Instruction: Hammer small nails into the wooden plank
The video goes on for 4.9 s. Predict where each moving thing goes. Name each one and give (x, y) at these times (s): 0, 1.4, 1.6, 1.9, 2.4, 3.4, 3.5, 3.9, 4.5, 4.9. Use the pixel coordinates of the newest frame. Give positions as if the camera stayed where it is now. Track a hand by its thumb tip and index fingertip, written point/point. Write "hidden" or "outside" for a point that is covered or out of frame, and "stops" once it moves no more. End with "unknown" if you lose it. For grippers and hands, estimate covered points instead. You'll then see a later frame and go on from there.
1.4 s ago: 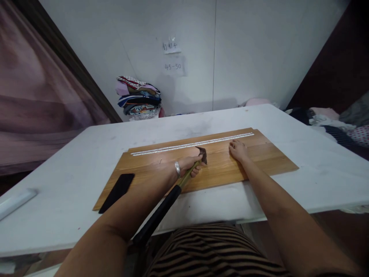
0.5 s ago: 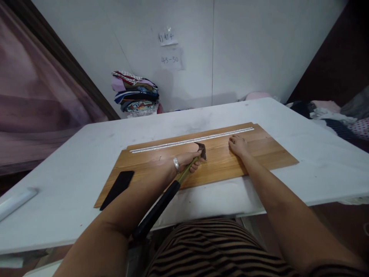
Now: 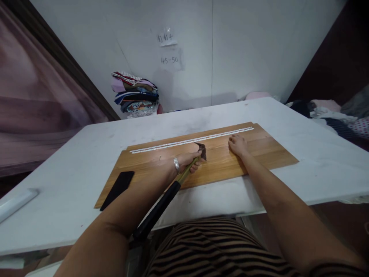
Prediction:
claw hammer with yellow and black handle: (178, 185) (213, 160) (217, 161) (226, 153) (230, 155) (230, 159) stops
right hand: (230, 141)/(227, 141) (200, 136)/(200, 141) (197, 140)/(199, 140) (199, 142)/(203, 140) (214, 155)/(216, 157) (214, 157)/(215, 160) (214, 157)/(214, 159) (214, 158)/(215, 160) (214, 157)/(214, 158) (214, 157)/(213, 157)

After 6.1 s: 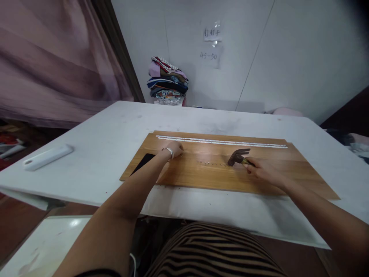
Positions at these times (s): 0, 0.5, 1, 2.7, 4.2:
left hand: (181, 153)/(182, 153) (184, 153)/(184, 152) (183, 155)/(184, 156) (190, 159)/(190, 157) unknown

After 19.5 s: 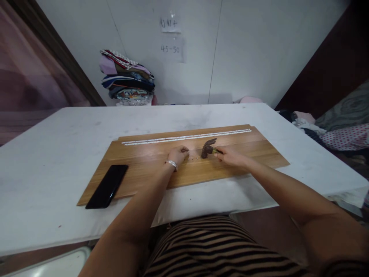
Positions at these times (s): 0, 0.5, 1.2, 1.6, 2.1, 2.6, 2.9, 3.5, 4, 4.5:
small nail: (189, 152) (189, 151) (189, 151) (189, 152) (188, 151) (188, 151) (188, 151) (199, 151) (206, 153) (207, 154)
left hand: (188, 153)/(189, 152) (188, 153)/(189, 152) (187, 153)/(189, 152) (188, 153)/(189, 152) (188, 153)/(189, 152) (187, 153)/(188, 152) (188, 153)/(188, 152) (198, 153)/(199, 153) (206, 155)/(208, 155) (206, 157)/(208, 157)
right hand: (214, 154)/(212, 156) (214, 154)/(212, 155) (214, 154)/(212, 155) (214, 154)/(211, 154) (214, 154)/(213, 156) (214, 154)/(213, 156) (214, 154)/(213, 156) (217, 149)/(218, 152) (221, 149)/(223, 152) (221, 150)/(223, 153)

